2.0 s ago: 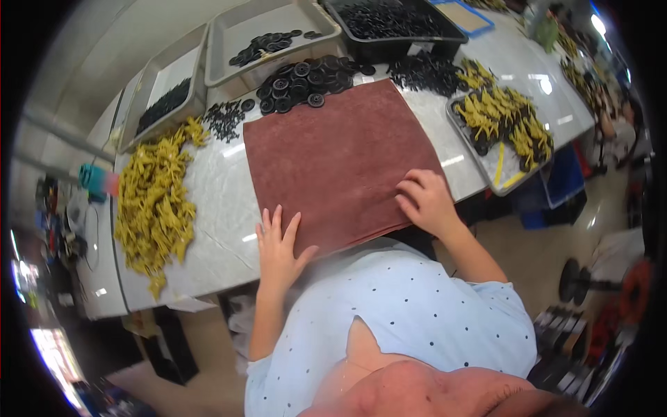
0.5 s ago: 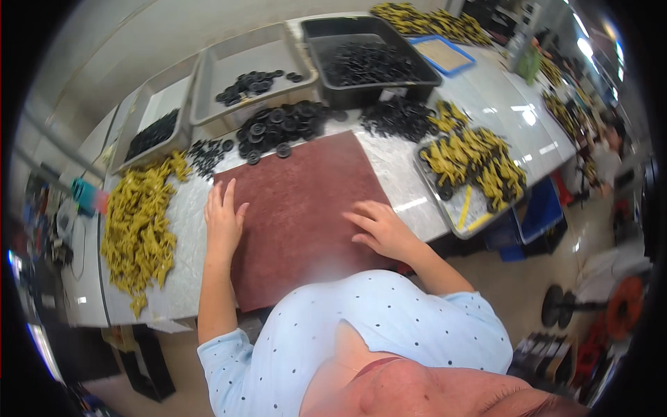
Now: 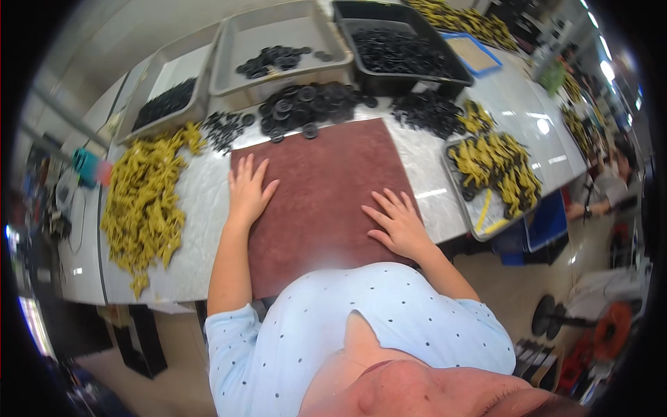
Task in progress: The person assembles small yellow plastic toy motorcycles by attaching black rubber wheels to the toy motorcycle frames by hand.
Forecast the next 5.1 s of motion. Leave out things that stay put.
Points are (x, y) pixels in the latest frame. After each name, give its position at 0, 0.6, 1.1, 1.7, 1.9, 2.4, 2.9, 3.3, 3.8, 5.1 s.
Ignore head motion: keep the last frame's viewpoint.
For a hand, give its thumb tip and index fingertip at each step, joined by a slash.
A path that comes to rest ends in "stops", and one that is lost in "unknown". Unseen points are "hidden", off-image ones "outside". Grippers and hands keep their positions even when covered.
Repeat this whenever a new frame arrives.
yellow motorcycle frame half: hidden hidden hidden (273, 180) (279, 184) (266, 217) (256, 222) (262, 196) (255, 164) (253, 164)
yellow motorcycle frame half: hidden hidden hidden (265, 183) (272, 187) (257, 221) (248, 225) (181, 228) hidden (211, 222)
left hand: (276, 183)/(265, 160) (217, 175)/(210, 156) (160, 165)/(156, 155) (267, 190)/(255, 161) (295, 209)/(267, 166) (287, 224)/(260, 188) (274, 221)/(253, 195) (178, 219)/(180, 207) (280, 238)/(276, 213) (222, 223)/(200, 209)
right hand: (372, 233)/(366, 209) (377, 231)/(371, 206) (382, 232)/(375, 208) (279, 204)/(279, 187) (288, 205)/(287, 206) (279, 208)/(279, 217) (261, 219)/(259, 227) (279, 194)/(277, 200) (266, 163)/(269, 166) (264, 170)/(269, 145)

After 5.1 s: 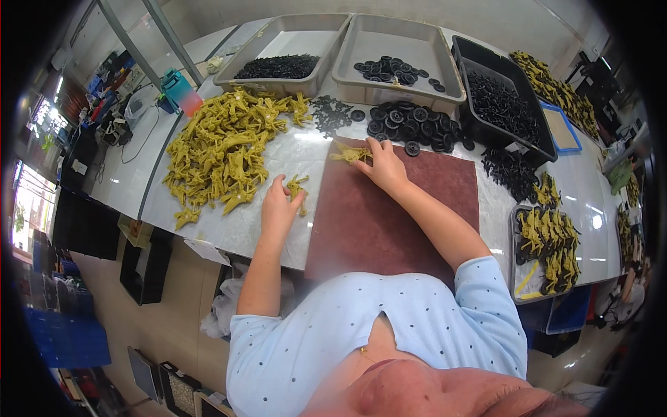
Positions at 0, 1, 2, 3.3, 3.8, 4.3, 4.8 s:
yellow motorcycle frame half: (296, 190) hidden (310, 195) stops
yellow motorcycle frame half: hidden (349, 169) (376, 205) (406, 170) stops
yellow motorcycle frame half: hidden (345, 169) (369, 203) (308, 186) stops
yellow motorcycle frame half: hidden hidden hidden hidden (301, 94) (388, 181) (404, 199)
yellow motorcycle frame half: hidden hidden hidden hidden (297, 93) (373, 177) (382, 193)
left hand: (299, 196)/(283, 174) (339, 170)/(348, 159) (392, 220)/(379, 180) (313, 134)/(300, 124) (305, 109)/(291, 99) (369, 194)/(382, 161) (399, 215)/(398, 175)
right hand: (358, 165)/(369, 145) (345, 180)/(347, 147) (383, 209)/(383, 215) (417, 183)/(429, 165) (423, 184)/(429, 168) (382, 202)/(382, 194) (396, 209)/(391, 209)

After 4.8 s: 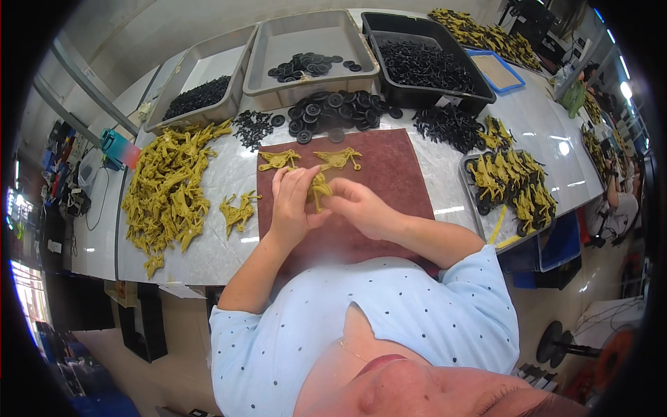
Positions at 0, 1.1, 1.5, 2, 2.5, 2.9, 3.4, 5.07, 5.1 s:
yellow motorcycle frame half: (322, 189) (388, 149) stops
yellow motorcycle frame half: (316, 188) (245, 209) (245, 209) hidden hidden hidden hidden hidden hidden
yellow motorcycle frame half: hidden hidden hidden (261, 193) (293, 213) (278, 216) (287, 197) stops
yellow motorcycle frame half: hidden hidden hidden (257, 193) (289, 215) (273, 216) (247, 200) hidden hidden
left hand: (331, 204)/(315, 167) (221, 190)/(205, 187) (204, 189)/(190, 187) (254, 199)/(242, 175) (306, 227)/(290, 194) (278, 225)/(271, 196) (254, 199)/(234, 187) (328, 229)/(310, 195) (329, 231)/(311, 197)
right hand: (324, 200)/(321, 201) (398, 152)/(407, 142) (387, 162)/(393, 158) (275, 194)/(276, 199) (295, 218)/(293, 222) (286, 221)/(281, 225) (300, 196)/(300, 203) (324, 220)/(319, 227) (325, 221)/(320, 228)

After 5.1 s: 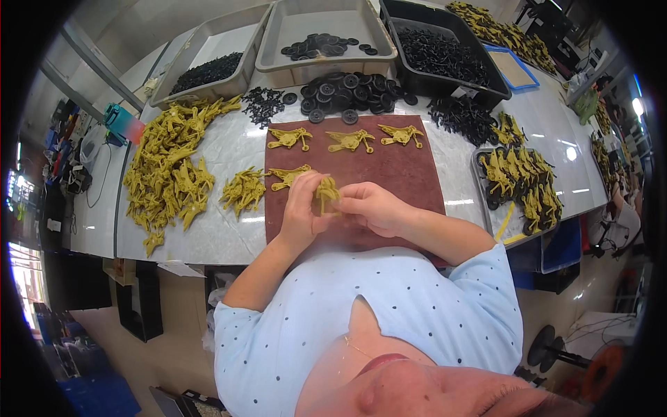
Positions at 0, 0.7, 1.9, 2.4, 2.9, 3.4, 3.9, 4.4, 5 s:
yellow motorcycle frame half: (330, 191) (352, 169) stops
yellow motorcycle frame half: (324, 191) (251, 174) hidden hidden hidden hidden hidden hidden hidden
yellow motorcycle frame half: hidden hidden hidden hidden (206, 150) (292, 165) (337, 176) (370, 173) (409, 169)
yellow motorcycle frame half: hidden hidden hidden hidden (203, 149) (283, 161) (323, 164) (291, 164) (244, 165)
left hand: (339, 212)/(323, 176) (267, 180)/(241, 164) (229, 156)/(232, 143) (207, 162)/(203, 156) (213, 155)/(205, 152) (269, 159)/(270, 147) (334, 175)/(312, 148) (300, 169)/(300, 150) (263, 172)/(233, 162)
right hand: (336, 202)/(330, 209) (368, 172)/(371, 180) (367, 188)/(372, 183) (367, 186)/(370, 182) (364, 185)/(366, 180) (340, 180)/(329, 164) (350, 194)/(345, 184) (386, 182)/(377, 179) (429, 165)/(433, 161)

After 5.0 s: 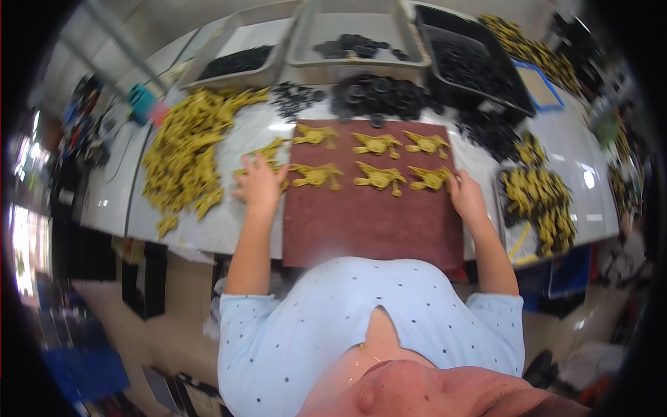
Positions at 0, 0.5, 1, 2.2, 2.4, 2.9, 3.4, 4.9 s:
yellow motorcycle frame half: hidden hidden hidden (299, 214) (310, 219) (310, 222) (310, 221) hidden
yellow motorcycle frame half: hidden hidden hidden (295, 213) (307, 218) (233, 216) (254, 214) (252, 231)
left hand: (285, 167)/(255, 154) (276, 156)/(274, 152) (258, 153)/(263, 140) (295, 223)/(290, 203) (322, 236)/(303, 206) (235, 220)/(234, 203) (272, 216)/(242, 205) (300, 229)/(301, 198)
right hand: (451, 178)/(455, 173) (444, 184)/(450, 172) (445, 184)/(450, 173) (308, 225)/(306, 230) (312, 226)/(313, 230) (325, 230)/(328, 231) (329, 229)/(332, 206) (315, 225)/(307, 203)

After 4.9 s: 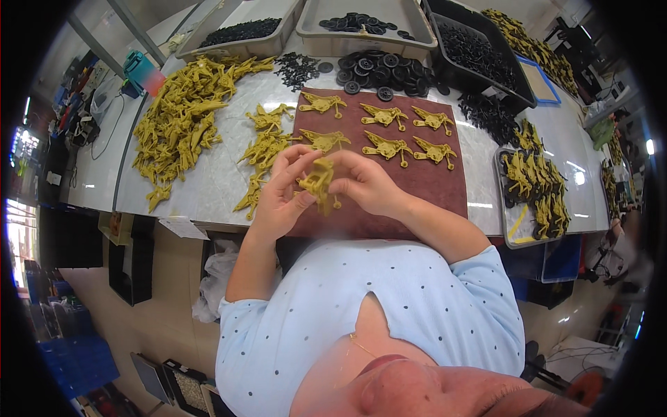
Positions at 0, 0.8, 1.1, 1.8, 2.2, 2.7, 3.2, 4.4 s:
yellow motorcycle frame half: (322, 182) (335, 192) (361, 175) (385, 194) (377, 196) stops
yellow motorcycle frame half: (314, 180) (329, 192) (230, 174) (236, 178) stops
yellow motorcycle frame half: hidden hidden hidden hidden hidden (214, 90) (303, 136) (375, 176)
yellow motorcycle frame half: hidden hidden hidden hidden hidden (210, 88) (295, 127) (367, 173)
left hand: (315, 188)/(316, 157) (349, 215)/(333, 173) (214, 178)/(225, 151) (253, 160)/(225, 150) (212, 119)/(213, 104) (213, 96)/(212, 91) (270, 118)/(273, 102) (351, 187)/(369, 156)
right hand: (327, 188)/(318, 166) (335, 204)/(333, 203) (375, 188)/(373, 187) (411, 200)/(403, 183) (404, 194)/(406, 166) (400, 190)/(400, 172) (383, 166)/(374, 150) (394, 180)/(384, 184)

